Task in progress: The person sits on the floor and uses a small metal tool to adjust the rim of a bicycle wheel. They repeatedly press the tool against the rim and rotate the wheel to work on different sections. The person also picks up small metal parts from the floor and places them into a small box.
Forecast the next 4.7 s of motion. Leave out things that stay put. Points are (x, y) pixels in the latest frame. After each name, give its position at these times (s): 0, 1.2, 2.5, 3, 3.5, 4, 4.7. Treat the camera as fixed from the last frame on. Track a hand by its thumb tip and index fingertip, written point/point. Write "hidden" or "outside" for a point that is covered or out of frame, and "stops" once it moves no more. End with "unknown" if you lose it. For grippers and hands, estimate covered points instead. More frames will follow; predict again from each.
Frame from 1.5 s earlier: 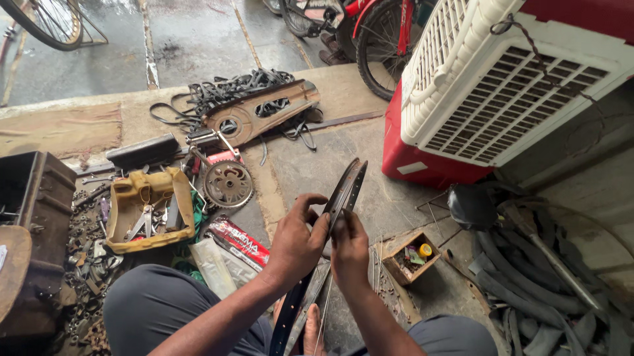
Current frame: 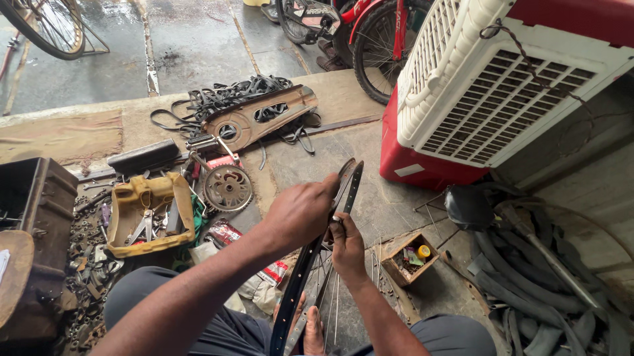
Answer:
black bicycle wheel rim: (315, 257) (311, 259) (312, 248) (321, 244) (306, 239) (296, 235) (313, 188)
wheel hub with spokes attached: (325, 259) (325, 259) (325, 259) (336, 225) (380, 240) (455, 248) (524, 278)
left hand: (326, 203)/(325, 189) (343, 212)/(338, 205) (327, 201)/(336, 194) (330, 204)/(342, 196) (304, 202)/(288, 177) (263, 226)/(267, 238) (287, 220)/(285, 214)
right hand: (331, 223)/(325, 221) (337, 213)/(328, 217) (383, 289)/(385, 283) (329, 238)/(346, 219) (385, 248)/(391, 244) (444, 245)/(448, 245) (520, 278)/(519, 284)

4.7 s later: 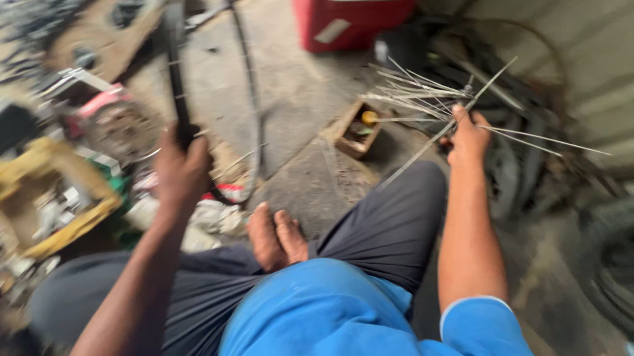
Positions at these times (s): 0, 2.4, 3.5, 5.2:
black bicycle wheel rim: (213, 89) hidden (112, 117) hidden
wheel hub with spokes attached: (462, 104) hidden hidden (484, 237)
single steel spoke: (241, 159) (241, 159) (222, 161) hidden
right hand: (458, 106)/(457, 112) (295, 148)/(291, 141) (241, 165)/(240, 163) (381, 191)/(384, 191)

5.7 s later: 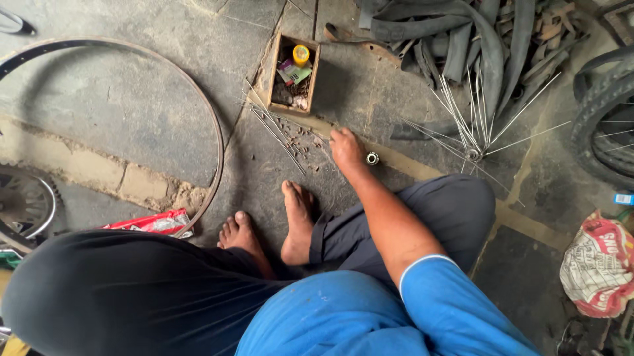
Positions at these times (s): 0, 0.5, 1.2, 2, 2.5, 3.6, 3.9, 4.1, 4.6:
bunch of loose steel spokes: (277, 133) (277, 133) (277, 133) (277, 133) (277, 133) (268, 121) (273, 124) (268, 123) (262, 129)
right hand: (328, 141)/(333, 134) (316, 116)/(317, 115) (295, 157)/(299, 145) (373, 61)/(374, 55) (298, 141)/(301, 131) (278, 136)/(283, 113) (288, 137)/(291, 125) (273, 136)/(283, 128) (267, 138)/(276, 131)

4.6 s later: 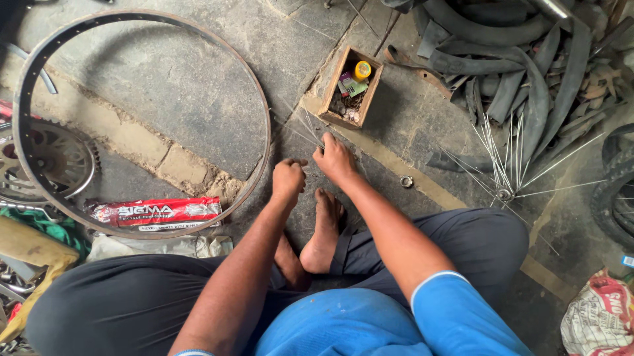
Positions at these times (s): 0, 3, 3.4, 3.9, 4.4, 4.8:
left hand: (299, 161)/(310, 155) (465, 121)/(468, 115) (420, 103)/(425, 101) (324, 142)/(334, 130) (294, 153)/(306, 143) (288, 156)/(298, 154)
right hand: (313, 143)/(322, 138) outside (505, 249)/(512, 242) (372, 156)/(366, 151) (358, 151)/(366, 129) (315, 138)/(308, 113)

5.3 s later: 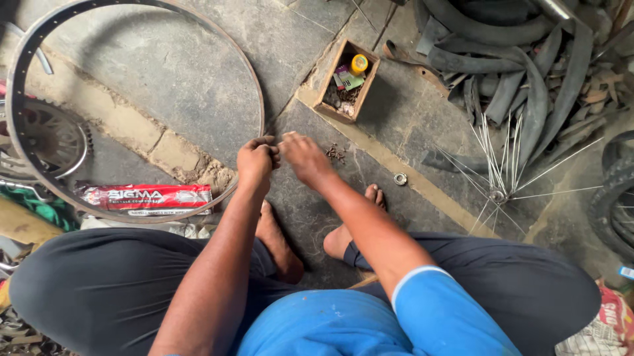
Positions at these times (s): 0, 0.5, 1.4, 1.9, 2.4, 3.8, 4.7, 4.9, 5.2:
handful of small metal spoke nipples: (335, 153) (335, 153) (331, 157) (323, 153) hidden (321, 156) (285, 160) (286, 161) (290, 157)
left hand: (269, 139)/(278, 129) (281, 134)/(292, 133) (292, 133)/(302, 135) (284, 133)/(301, 141) (288, 128)/(302, 143) (294, 144)/(303, 142) (288, 130)/(303, 143) (288, 130)/(304, 144) (283, 130)/(300, 141)
right hand: (289, 150)/(275, 129) (338, 143)/(332, 127) (333, 147)/(333, 142) (319, 158)/(316, 138) (326, 167)/(314, 151) (315, 154)/(319, 139) (318, 166)/(315, 161) (318, 158)/(319, 154) (292, 152)/(294, 146)

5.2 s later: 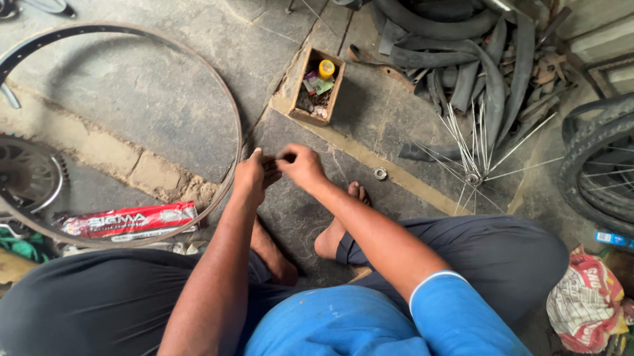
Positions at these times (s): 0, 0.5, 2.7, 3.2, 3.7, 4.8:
right hand: (271, 158)/(272, 152) (310, 174)/(318, 159) (470, 352)/(472, 346) outside outside (492, 174)/(496, 160)

